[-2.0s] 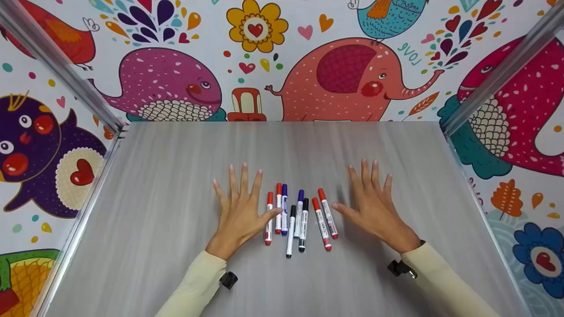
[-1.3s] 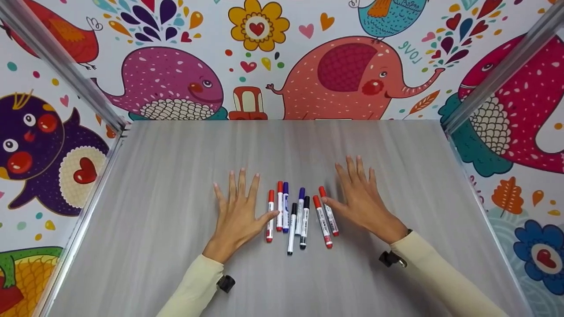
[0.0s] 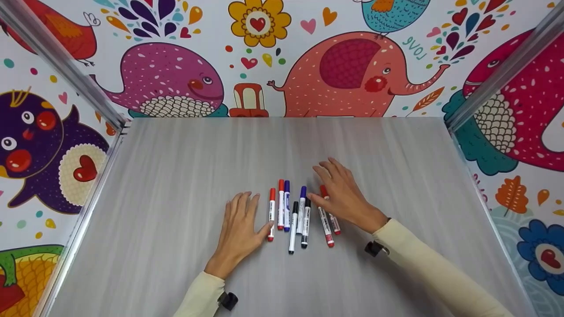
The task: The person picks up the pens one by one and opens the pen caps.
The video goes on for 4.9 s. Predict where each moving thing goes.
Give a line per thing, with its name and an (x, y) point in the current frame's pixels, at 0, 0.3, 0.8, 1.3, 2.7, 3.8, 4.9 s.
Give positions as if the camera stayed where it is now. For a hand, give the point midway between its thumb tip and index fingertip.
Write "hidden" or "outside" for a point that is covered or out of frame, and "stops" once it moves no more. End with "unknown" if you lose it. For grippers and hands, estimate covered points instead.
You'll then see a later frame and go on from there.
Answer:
white marker with red end: (271, 219) (271, 219) (271, 219) (271, 219) (271, 219) (270, 218) (288, 217)
red marker cap: (272, 194) (272, 194) (272, 194) (272, 194) (272, 194) (272, 191) (288, 185)
left hand: (265, 212) (265, 216) (265, 224) (265, 230) (272, 237) (268, 235) (288, 227)
right hand: (310, 185) (305, 187) (296, 191) (285, 196) (268, 201) (269, 196) (284, 191)

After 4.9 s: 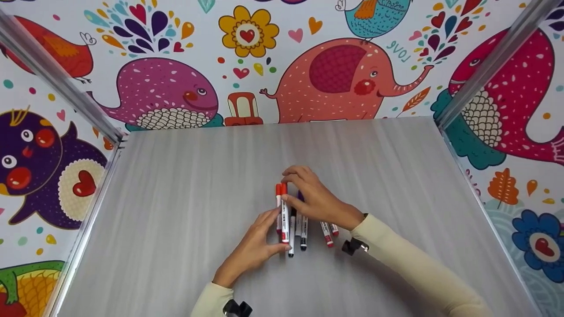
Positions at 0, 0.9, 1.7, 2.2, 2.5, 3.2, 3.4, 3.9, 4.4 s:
white marker with red end: (285, 220) (290, 214) (293, 206) (295, 205) (300, 206) (301, 210) stops
red marker cap: (285, 188) (306, 188) (314, 195) (313, 202) hidden hidden hidden hidden hidden
left hand: (286, 230) (296, 221) (300, 212) (298, 211) (299, 211) (298, 218) (302, 217) stops
right hand: (281, 194) (302, 190) (309, 197) (307, 208) (308, 213) (311, 217) stops

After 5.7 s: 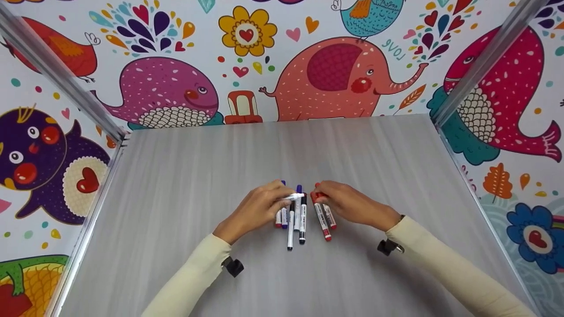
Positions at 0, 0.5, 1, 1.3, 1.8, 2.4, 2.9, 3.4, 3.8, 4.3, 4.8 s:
white marker with red end: (287, 197) (276, 196) (267, 195) (258, 196) (249, 196) (241, 198) (240, 197) stops
red marker cap: (318, 195) (324, 195) (329, 190) (335, 187) (341, 186) (347, 186) (350, 186) stops
left hand: (293, 203) (280, 202) (271, 201) (264, 201) (253, 201) (247, 204) (246, 202) stops
right hand: (314, 206) (317, 206) (326, 198) (331, 196) (337, 194) (343, 195) (346, 194) (349, 193) (350, 192) (348, 193) (344, 189)

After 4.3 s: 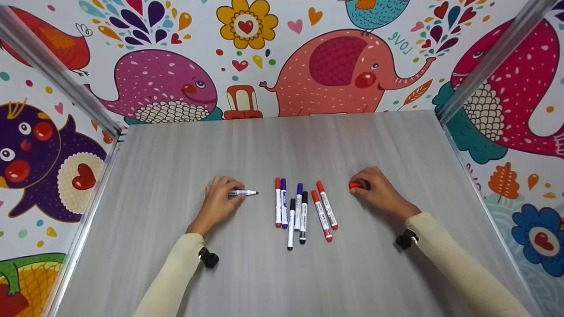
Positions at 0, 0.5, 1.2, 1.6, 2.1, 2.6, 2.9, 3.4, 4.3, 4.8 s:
left hand: (244, 197) (243, 196) (247, 210) (253, 217) (258, 223) (263, 229) (268, 229) (274, 226) (277, 224) (278, 222)
right hand: (350, 191) (346, 188) (333, 188) (323, 188) (311, 187) (302, 188) (297, 188) (287, 190) (279, 189) (277, 190)

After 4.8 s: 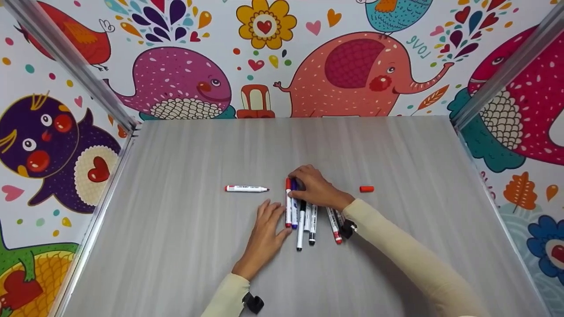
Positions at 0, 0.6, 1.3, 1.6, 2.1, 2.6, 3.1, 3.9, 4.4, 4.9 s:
white marker with red print: (288, 209) (288, 209) (291, 210) (293, 213) (299, 217) (299, 208) (298, 205) (302, 208) (302, 208) (308, 208)
red marker cap: (288, 183) (288, 184) (288, 183) (290, 185) (295, 186) (304, 180) (312, 188) (324, 199) (324, 202) (324, 207)
left hand: (288, 222) (288, 222) (289, 217) (292, 219) (299, 222) (299, 216) (300, 210) (307, 213) (308, 213) (312, 214)
right hand: (287, 190) (286, 190) (286, 189) (287, 191) (293, 190) (298, 185) (303, 192) (313, 204) (314, 209) (316, 214)

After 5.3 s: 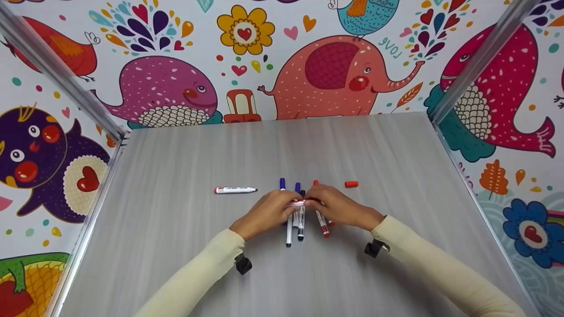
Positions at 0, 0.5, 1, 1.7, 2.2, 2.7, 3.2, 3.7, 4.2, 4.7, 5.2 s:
white marker with red print: (295, 203) (298, 206) (298, 206) (297, 208) (299, 211) (298, 211) (276, 209) (259, 209) (249, 209) (241, 207) (238, 207)
red marker cap: (309, 202) hidden hidden hidden hidden hidden (321, 210) (327, 206) (330, 203) (335, 199) (340, 198)
left hand: (302, 210) (303, 212) (299, 213) (303, 214) (303, 218) (299, 221) (282, 214) (263, 215) (252, 214) (243, 214) (239, 213)
right hand: (303, 209) (305, 213) (304, 213) (307, 215) (308, 218) (307, 219) (315, 213) (323, 211) (329, 209) (334, 206) (337, 204)

